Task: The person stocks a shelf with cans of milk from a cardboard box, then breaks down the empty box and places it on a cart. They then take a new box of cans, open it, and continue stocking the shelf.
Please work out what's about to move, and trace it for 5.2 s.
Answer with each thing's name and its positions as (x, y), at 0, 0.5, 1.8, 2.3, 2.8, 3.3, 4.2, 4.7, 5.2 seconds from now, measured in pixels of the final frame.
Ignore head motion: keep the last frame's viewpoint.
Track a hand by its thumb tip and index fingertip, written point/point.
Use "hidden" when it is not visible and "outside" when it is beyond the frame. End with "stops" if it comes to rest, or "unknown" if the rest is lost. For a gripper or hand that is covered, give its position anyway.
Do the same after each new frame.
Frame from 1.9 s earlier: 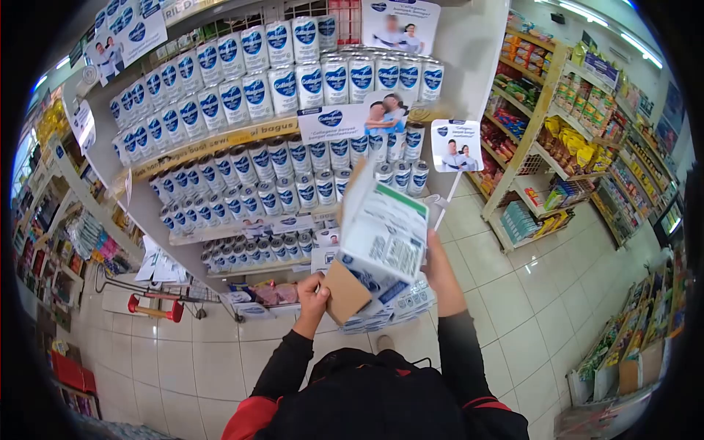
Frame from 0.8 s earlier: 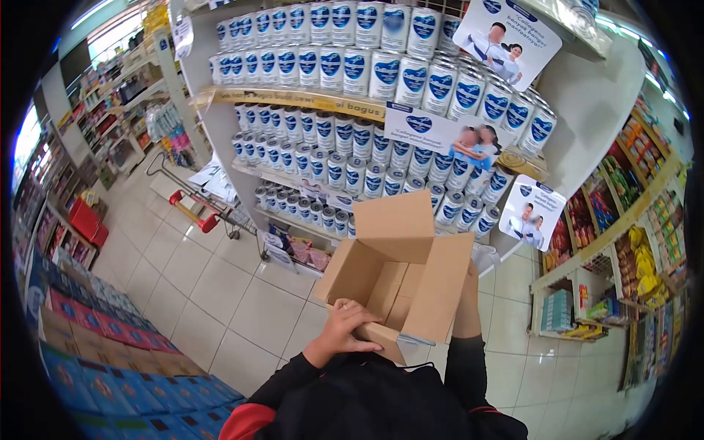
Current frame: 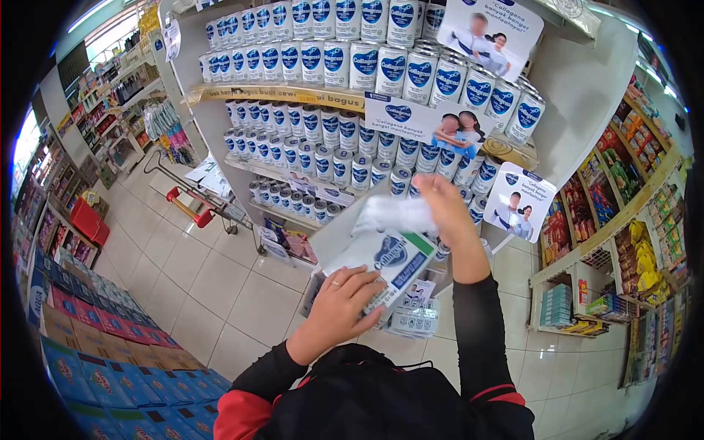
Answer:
empty white Collagena cardboard box: (376, 255) (373, 246) (361, 241) (362, 243) (361, 244) (369, 240) (377, 258) stops
left hand: (379, 306)/(384, 286) (391, 284)/(395, 258) (369, 269)/(366, 239) (367, 270)/(364, 246) (365, 266)/(359, 251) (383, 263)/(363, 248) (397, 303)/(380, 259) (405, 293)/(381, 269) (414, 268)/(387, 251)
right hand: (409, 194)/(415, 191) (413, 261)/(425, 239) (395, 278)/(408, 272) (400, 267)/(414, 266) (389, 269)/(400, 271) (410, 279)/(414, 280) (410, 302)/(413, 308) (408, 299)/(409, 293) (414, 317)/(415, 319)

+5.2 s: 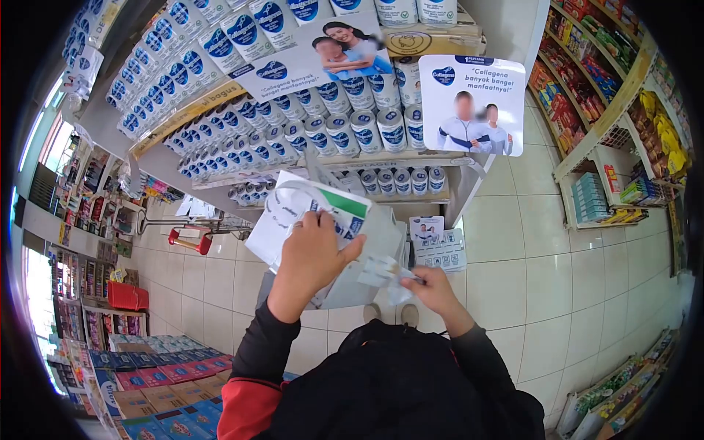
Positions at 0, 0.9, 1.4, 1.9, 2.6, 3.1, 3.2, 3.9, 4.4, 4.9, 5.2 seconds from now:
empty white Collagena cardboard box: (332, 236) (325, 246) (324, 249) (312, 248) (236, 269) (291, 262) (299, 270) (288, 286) (111, 276) (128, 290) (118, 274)
left hand: (362, 240)/(326, 230) (280, 222)/(282, 204) (311, 235)/(294, 208) (351, 279)/(301, 230) (224, 292)/(201, 277) (294, 337)/(256, 280) (305, 344)/(291, 288) (274, 338)/(253, 309) (197, 340)/(190, 320) (148, 330)/(149, 315) (134, 300)/(133, 297)
right hand: (402, 284)/(407, 283) (414, 267)/(415, 248) (389, 315)/(392, 313) (364, 286)/(366, 286) (313, 317)/(313, 278) (365, 299)/(361, 280) (372, 296)/(368, 275) (349, 269)/(351, 253) (147, 280)/(149, 260) (157, 295)/(161, 283) (149, 274)/(152, 270)

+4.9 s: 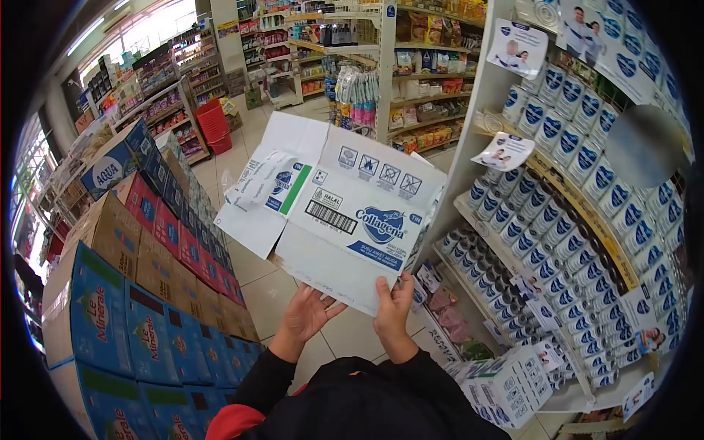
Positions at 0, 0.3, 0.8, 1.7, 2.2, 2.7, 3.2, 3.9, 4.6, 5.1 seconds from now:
empty white Collagena cardboard box: (336, 209) (322, 160) (394, 104) (411, 150) (412, 175) (411, 182) stops
left hand: (315, 293)/(325, 268) (313, 216)/(306, 204) (382, 133)/(377, 128) (401, 169)/(400, 167) (401, 206)/(402, 204) (397, 193)/(397, 193) (407, 185)/(415, 168) (403, 151)/(397, 157) (399, 168)/(400, 158) (395, 181)/(405, 174)
right hand: (383, 278)/(395, 268) (373, 228)/(372, 222) (409, 140)/(390, 138) (432, 174)/(432, 177) (412, 204)/(420, 193) (403, 212)/(417, 204) (402, 217)/(416, 209) stops

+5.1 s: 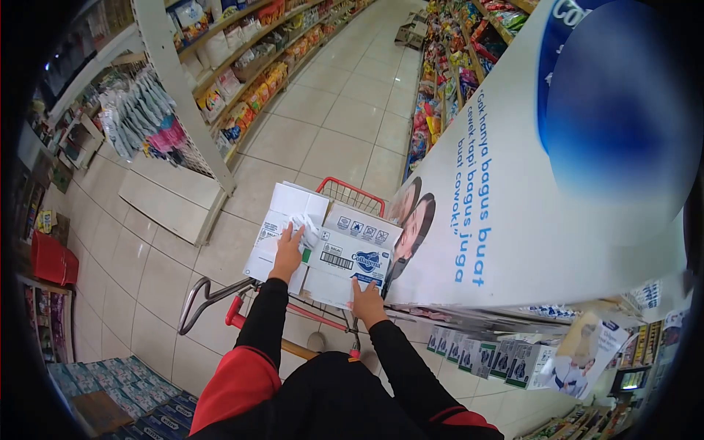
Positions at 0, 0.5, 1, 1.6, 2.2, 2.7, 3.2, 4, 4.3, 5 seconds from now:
empty white Collagena cardboard box: (324, 247) (330, 277) stops
taped white Collagena cardboard box: (537, 366) (537, 366) (537, 366) (542, 365) (541, 366) (549, 366) (564, 366) (568, 369) stops
left hand: (297, 250)/(304, 229) (314, 299)/(317, 273) (443, 383)/(448, 375) (526, 363)/(511, 356) (541, 371)/(521, 359) (566, 376)/(558, 361) (567, 372)/(560, 353) (577, 360)/(580, 356) stops
right hand: (347, 304)/(356, 278) (412, 380)/(417, 365) outside (552, 381)/(559, 379) (552, 369)/(549, 368) (548, 366)/(539, 367) (575, 356)/(572, 347) (574, 364)/(572, 357) (575, 359)/(570, 356) (566, 360)/(568, 354)

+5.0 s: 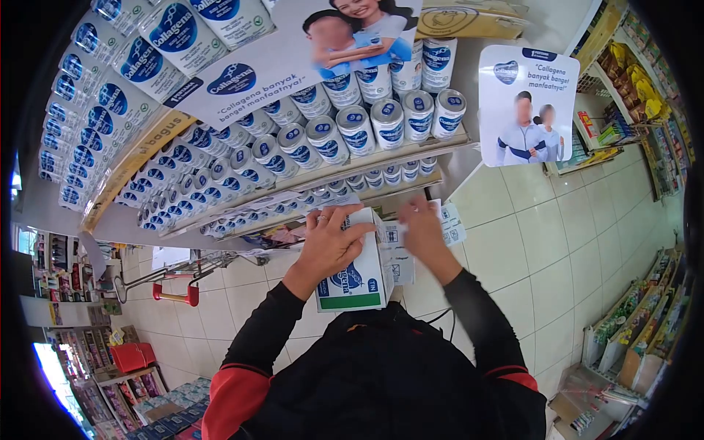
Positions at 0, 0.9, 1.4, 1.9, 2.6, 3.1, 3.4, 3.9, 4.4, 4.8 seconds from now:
left hand: (357, 240)/(370, 231) (351, 239)/(365, 232) (355, 235)/(369, 228) (346, 240)/(362, 234) (366, 242)/(368, 224) (371, 238)/(369, 214) (372, 231)/(368, 205) (372, 230)/(365, 206) (373, 224)/(365, 205) (371, 224)/(364, 208)
right hand: (401, 240)/(401, 226) (389, 243)/(377, 239) (394, 247)/(382, 239) (394, 246)/(372, 239) (371, 267)/(378, 252) (376, 265)/(378, 257) (382, 253)/(381, 245) (381, 244)/(382, 242) (378, 247)/(376, 242) (379, 246)/(374, 236)

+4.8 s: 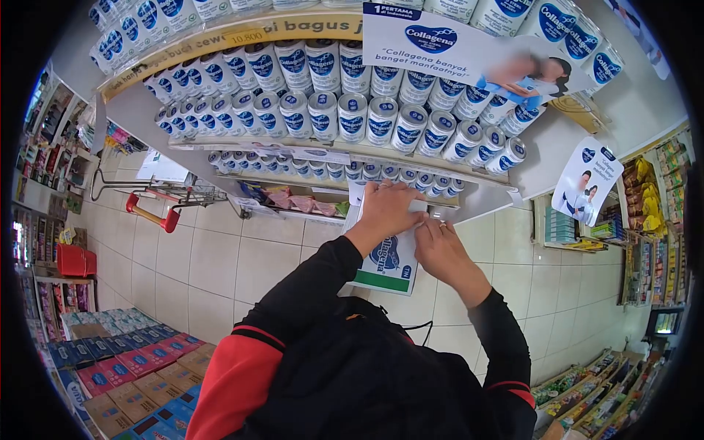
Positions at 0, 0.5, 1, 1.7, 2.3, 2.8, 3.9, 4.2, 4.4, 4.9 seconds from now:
left hand: (424, 217)/(420, 201) (426, 218)/(420, 202) (416, 213)/(417, 197) (408, 211)/(414, 197) (409, 197)/(401, 196) (406, 201)/(399, 199) (390, 271)/(358, 211) (382, 261)/(363, 212) (353, 254)/(347, 213) (330, 245)/(331, 228)
right hand: (424, 239)/(424, 228) (417, 240)/(420, 236) (410, 239)/(419, 228) (400, 239)/(410, 221) (408, 262)/(413, 255) (453, 243)/(450, 245) (430, 225)/(424, 226) (408, 223)/(406, 225) (385, 227)/(386, 230) (318, 239)/(344, 219)

